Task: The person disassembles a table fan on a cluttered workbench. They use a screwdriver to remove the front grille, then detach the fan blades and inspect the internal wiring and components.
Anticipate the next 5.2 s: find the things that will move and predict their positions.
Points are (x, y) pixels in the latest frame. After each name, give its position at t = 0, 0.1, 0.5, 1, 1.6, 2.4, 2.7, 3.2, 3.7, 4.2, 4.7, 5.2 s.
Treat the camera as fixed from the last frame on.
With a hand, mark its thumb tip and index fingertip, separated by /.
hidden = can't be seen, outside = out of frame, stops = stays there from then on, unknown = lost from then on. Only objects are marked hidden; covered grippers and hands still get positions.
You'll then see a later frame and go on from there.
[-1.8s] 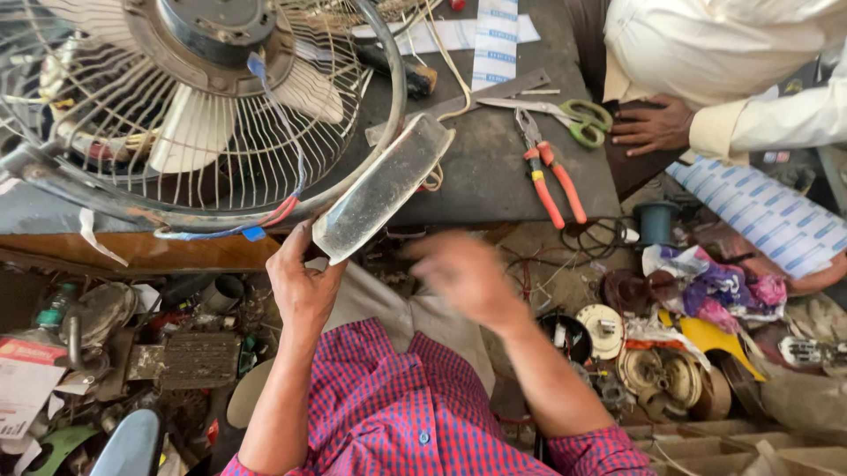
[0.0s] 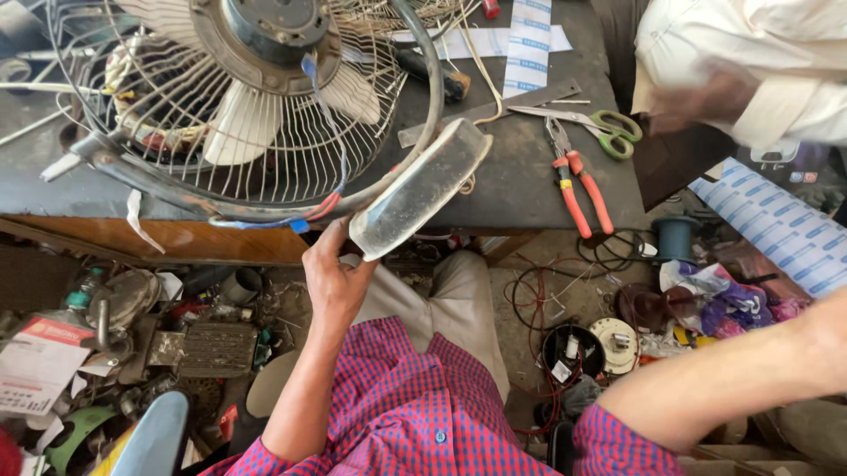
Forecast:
metal table fan with wire cage and round base: (271, 95) (272, 92) (273, 88) (272, 87) (286, 77) (286, 69) (284, 69) (282, 74) (280, 77) stops

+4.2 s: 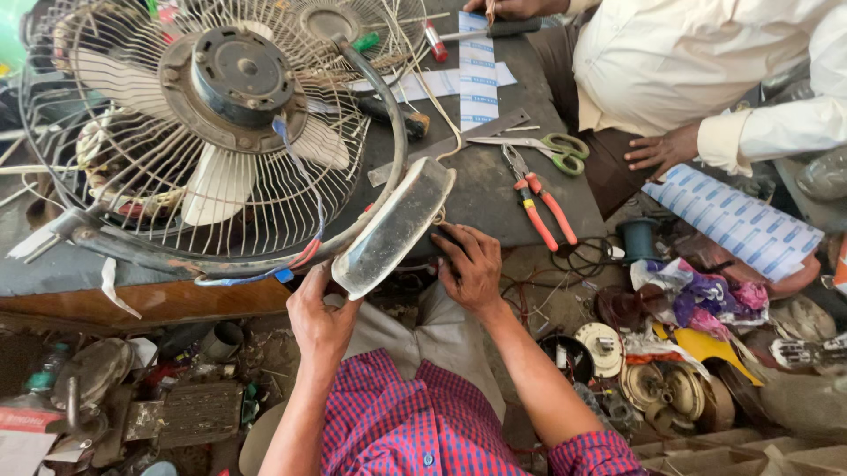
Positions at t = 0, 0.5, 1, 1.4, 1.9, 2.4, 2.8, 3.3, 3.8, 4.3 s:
metal table fan with wire cage and round base: (241, 145) (245, 149) (241, 146) (245, 153) (237, 147) (239, 145) (244, 135) (242, 144) (251, 142) (296, 137)
left hand: (363, 281)/(341, 255) (363, 282)/(341, 253) (362, 281)/(339, 255) (364, 281)/(340, 256) (356, 287)/(336, 256) (284, 286)/(268, 254) (212, 277)/(201, 240) (188, 245)/(186, 214) (227, 255)/(188, 208) (283, 269)/(214, 211)
right hand: (443, 258)/(437, 235) (442, 258)/(437, 235) (443, 259)/(438, 235) (443, 261)/(439, 237) (441, 258)/(438, 233) (443, 260)/(439, 235) (446, 250)/(453, 216) (434, 213)/(434, 157) (427, 233)/(432, 188) (485, 231)/(494, 186)

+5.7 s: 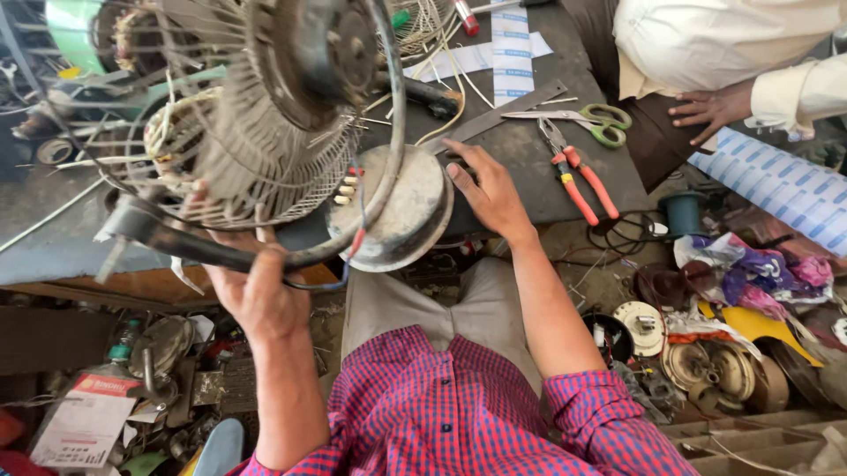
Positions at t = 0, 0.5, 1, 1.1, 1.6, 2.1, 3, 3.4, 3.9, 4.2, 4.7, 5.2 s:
metal table fan with wire cage and round base: (291, 119) (319, 117) (363, 134) (381, 134) (426, 112) (460, 103) (408, 105) (407, 100) (410, 105) (411, 107) (433, 93) (419, 81)
left hand: (280, 252)/(193, 202) (318, 254)/(222, 221) (394, 246)/(292, 244) (427, 239)/(313, 232) (508, 257)/(408, 215) (457, 229)/(383, 185) (393, 218)/(348, 164) (394, 218)/(353, 165) (398, 226)/(351, 166) (395, 227)/(346, 167) (399, 222)/(350, 170) (394, 221)/(341, 172)
right hand: (450, 171)/(447, 144) (435, 177)/(432, 138) (451, 148)/(444, 132) (456, 162)/(450, 141) (431, 269)/(439, 239) (454, 189)/(468, 172) (475, 144)/(466, 128) (477, 130)/(471, 106) (467, 107)/(470, 84) (459, 115)/(463, 96) (450, 108)/(453, 99) (449, 106)/(451, 95)

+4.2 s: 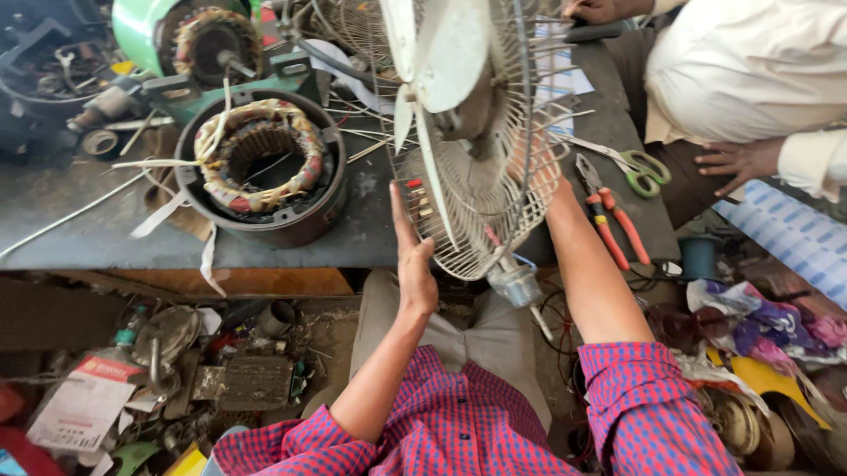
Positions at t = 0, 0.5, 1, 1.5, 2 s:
metal table fan with wire cage and round base: (463, 132) (484, 124) (471, 111) (471, 133) (468, 137)
left hand: (434, 248)/(393, 183) (439, 243)/(397, 186) (433, 242)/(387, 187) (442, 252)/(411, 194) (441, 225)/(434, 196)
right hand: (501, 143)/(507, 124) (493, 135)/(496, 126) (492, 132)/(495, 122) (497, 144)/(503, 131) (493, 163)/(513, 129)

